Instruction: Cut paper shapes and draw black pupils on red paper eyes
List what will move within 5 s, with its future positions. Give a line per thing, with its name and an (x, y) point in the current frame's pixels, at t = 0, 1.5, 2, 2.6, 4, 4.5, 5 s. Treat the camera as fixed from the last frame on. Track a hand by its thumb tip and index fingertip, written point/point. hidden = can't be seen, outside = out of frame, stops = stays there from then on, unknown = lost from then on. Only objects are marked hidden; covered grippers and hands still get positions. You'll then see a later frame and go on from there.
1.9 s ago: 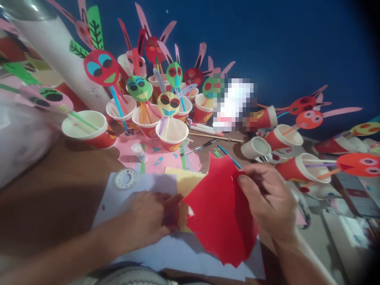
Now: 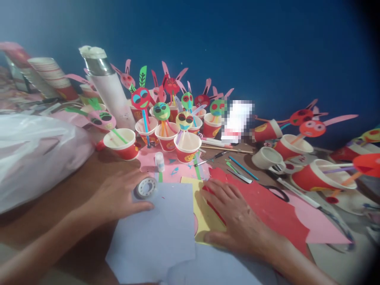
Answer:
red paper sheet with cut edges: (261, 210) (261, 210) (261, 210) (246, 218) (250, 211) (245, 217) (247, 207)
white tape roll: (146, 188) (171, 202) (176, 204) (147, 195) hidden (122, 176) (211, 264)
large pale blue sheet with notched edge: (154, 231) (149, 240) (145, 248) (121, 232) hidden (102, 223) (116, 205)
left hand: (149, 199)/(149, 178) (173, 211)/(175, 195) (174, 211)/(179, 196) (145, 200)/(149, 181) unknown
right hand: (204, 234)/(201, 193) (192, 257)/(192, 242) (189, 261)/(191, 244) (230, 177)/(227, 173) (203, 233)/(195, 225) (239, 181)/(231, 183) (223, 224)/(229, 200)

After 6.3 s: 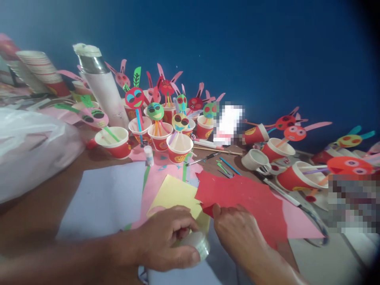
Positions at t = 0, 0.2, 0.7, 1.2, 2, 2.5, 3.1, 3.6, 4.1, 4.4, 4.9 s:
red paper sheet with cut edges: (242, 204) (242, 203) (242, 205) (238, 208) (288, 229) (268, 237) (247, 220) (260, 219) stops
white tape roll: (195, 246) (195, 246) (195, 236) (196, 247) (196, 247) (163, 184) (160, 168) (183, 194) (187, 198) (181, 192) (151, 180)
small red paper circle: hidden hidden hidden hidden hidden hidden hidden (181, 208) (185, 214) (199, 208) (211, 192)
left hand: (199, 262)/(198, 242) (198, 262)/(197, 242) (195, 242)/(195, 236) (196, 262)/(198, 246) (198, 262)/(197, 247) (153, 174)/(168, 182) (154, 154)/(163, 168) (177, 181)/(197, 193) (184, 188)/(200, 204) (176, 179)/(191, 194) (159, 185)/(165, 165)
right hand: (227, 219)/(218, 216) (229, 218)/(221, 219) (226, 219)/(221, 224) (217, 187)/(215, 180) (279, 179)/(282, 183) (253, 187)/(257, 191) (225, 178)/(224, 180) (195, 217)/(189, 210) (190, 219)/(194, 223) (204, 203)/(205, 212) (212, 185)/(209, 186)

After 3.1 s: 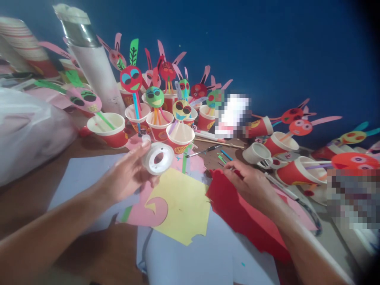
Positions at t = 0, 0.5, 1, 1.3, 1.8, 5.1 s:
red paper sheet with cut edges: (245, 212) (258, 211) stops
white tape roll: (159, 158) (183, 186) (188, 189) (182, 183) (151, 170) (148, 169)
small red paper circle: hidden (180, 200) (184, 206) (200, 200) (212, 185) hidden
left hand: (153, 143)/(163, 159) (177, 173)/(198, 186) (184, 180)/(201, 196) (176, 170)/(192, 187) (158, 176)/(165, 155) unknown
right hand: (227, 170)/(225, 173) (195, 209)/(189, 202) (189, 211)/(193, 215) (204, 196)/(206, 205) (214, 178)/(210, 179) unknown

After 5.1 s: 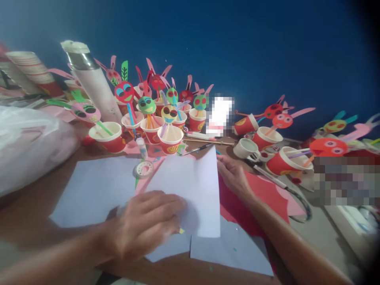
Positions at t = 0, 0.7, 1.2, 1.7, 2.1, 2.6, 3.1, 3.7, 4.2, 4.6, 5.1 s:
red paper sheet with cut edges: (252, 202) (252, 202) (247, 204) (248, 205) (249, 204) (248, 206) (248, 206) (247, 207) (246, 210) (246, 208) (246, 205)

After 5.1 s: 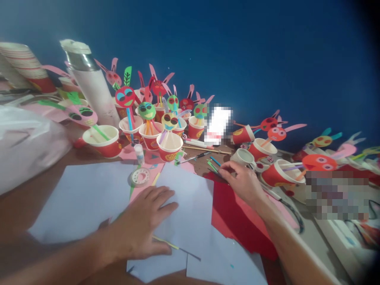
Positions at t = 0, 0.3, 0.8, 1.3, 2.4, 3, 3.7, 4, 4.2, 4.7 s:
square pale blue sheet: (182, 208) (180, 208) (179, 186) (208, 168) (240, 129) (237, 131) (227, 139) (234, 149) (235, 151) (246, 147)
pale blue sheet with small specks: (227, 262) (227, 262) (227, 262) (227, 262) (227, 262) (227, 262) (227, 262) (227, 262) (242, 275) (247, 248)
yellow paper with cutouts: (172, 245) (172, 245) (172, 245) (172, 245) (160, 180) (177, 202) (181, 208) stops
left hand: (168, 250)/(177, 207) (167, 244)/(176, 212) (163, 201)/(170, 204) (142, 217)/(150, 202) (139, 188)/(140, 188) (205, 251)/(207, 227) (242, 238)/(234, 218) outside/(223, 241) outside/(222, 253) (218, 248)/(217, 257)
right hand: (220, 170)/(219, 170) (212, 178)/(211, 180) (205, 207)/(201, 184) (235, 169)/(233, 165) (268, 152)/(267, 153) (270, 152)/(271, 158) (265, 150)/(267, 155) (267, 151)/(269, 155) (265, 151)/(267, 154) (281, 149)/(282, 157)

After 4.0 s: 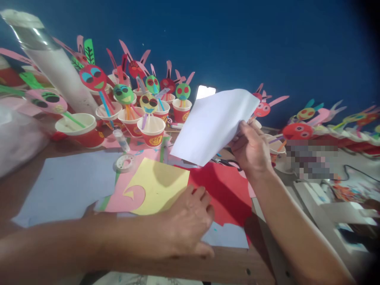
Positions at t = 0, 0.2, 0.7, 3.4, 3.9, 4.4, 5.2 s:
red paper sheet with cut edges: (222, 192) (222, 192) (223, 187) (235, 181) stops
square pale blue sheet: (214, 125) (215, 127) (224, 121) (158, 187) (165, 181) (169, 178) (206, 139)
pale blue sheet with small specks: (223, 234) (222, 235) (225, 212) (209, 201) stops
left hand: (215, 251)/(207, 211) (211, 255)/(206, 221) (200, 216)/(199, 223) unknown
right hand: (242, 121)/(244, 125) (240, 122)/(242, 125) (253, 117)/(255, 125) (153, 239)/(157, 232) unknown

